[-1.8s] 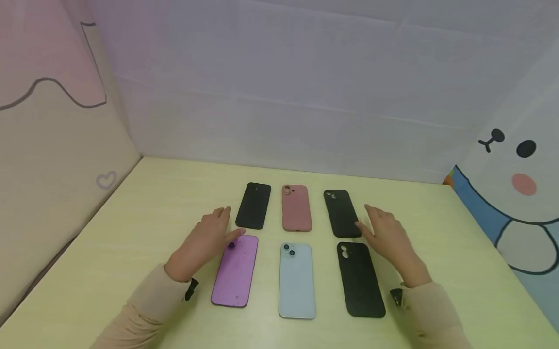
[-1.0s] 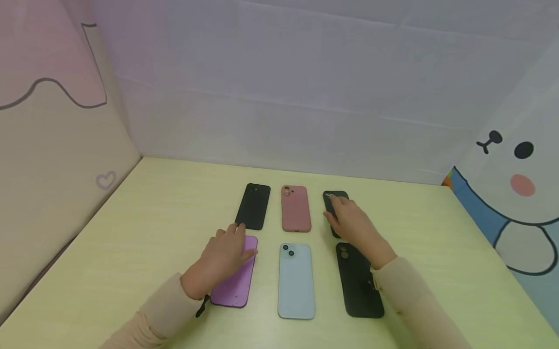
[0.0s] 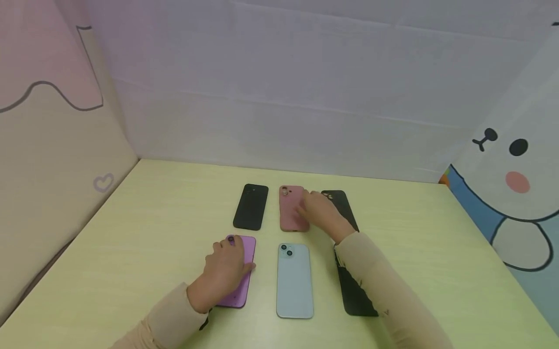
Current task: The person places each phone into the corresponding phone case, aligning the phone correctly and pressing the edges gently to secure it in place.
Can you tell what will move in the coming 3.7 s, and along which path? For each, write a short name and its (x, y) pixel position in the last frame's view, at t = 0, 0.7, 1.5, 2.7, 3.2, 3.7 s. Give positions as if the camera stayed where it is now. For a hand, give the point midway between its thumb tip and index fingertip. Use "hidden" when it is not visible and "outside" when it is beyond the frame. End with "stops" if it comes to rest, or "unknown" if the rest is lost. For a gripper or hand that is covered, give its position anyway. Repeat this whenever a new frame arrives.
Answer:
right hand: (299, 202) (289, 215) (285, 211) (291, 206) (297, 206) (301, 200)

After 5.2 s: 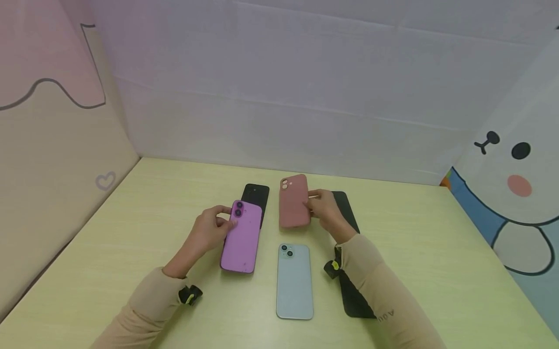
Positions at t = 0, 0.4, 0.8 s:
purple phone: (241, 237) (242, 227) (241, 220)
left hand: (233, 217) (229, 209) (228, 203)

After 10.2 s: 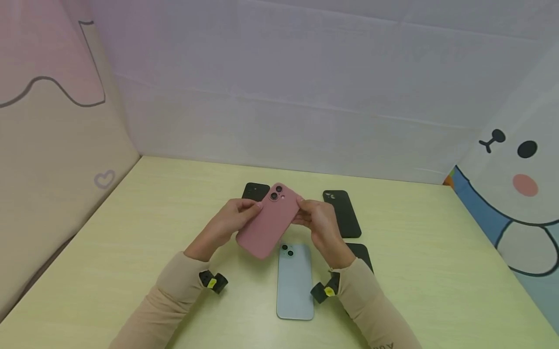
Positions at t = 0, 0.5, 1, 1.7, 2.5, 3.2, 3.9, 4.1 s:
pink phone case: (270, 220) (274, 207) (273, 211) (275, 219) (279, 214) (275, 211) (273, 201) (275, 200)
left hand: (262, 207) (256, 201) (254, 201) (258, 207) (257, 202) (252, 197) (248, 191) (254, 196)
right hand: (296, 202) (300, 196) (297, 194) (299, 198) (306, 196) stops

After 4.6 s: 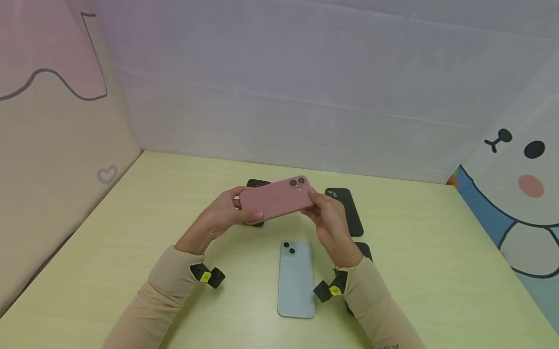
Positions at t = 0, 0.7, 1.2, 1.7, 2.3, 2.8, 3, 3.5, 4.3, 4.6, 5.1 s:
pink phone case: (277, 199) (276, 199) (276, 208) (275, 218) (269, 225) (265, 231) (263, 233) (255, 240) (245, 256) (244, 261) (242, 263)
left hand: (258, 204) (257, 203) (261, 212) (264, 223) (257, 237) (253, 244) (251, 245) (245, 253) (235, 267) (235, 272) (234, 272)
right hand: (307, 192) (307, 193) (306, 202) (301, 208) (293, 213) (288, 218) (290, 218) (311, 209) (342, 200) (346, 202) (345, 206)

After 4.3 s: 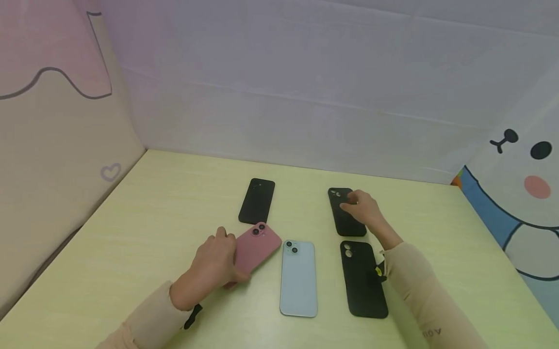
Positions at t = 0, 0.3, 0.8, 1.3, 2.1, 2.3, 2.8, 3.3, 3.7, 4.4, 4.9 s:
left hand: (238, 265) (237, 270) (237, 271) (237, 272) (245, 261) (255, 250) (271, 245) (288, 244) (301, 249) (312, 256) (314, 257)

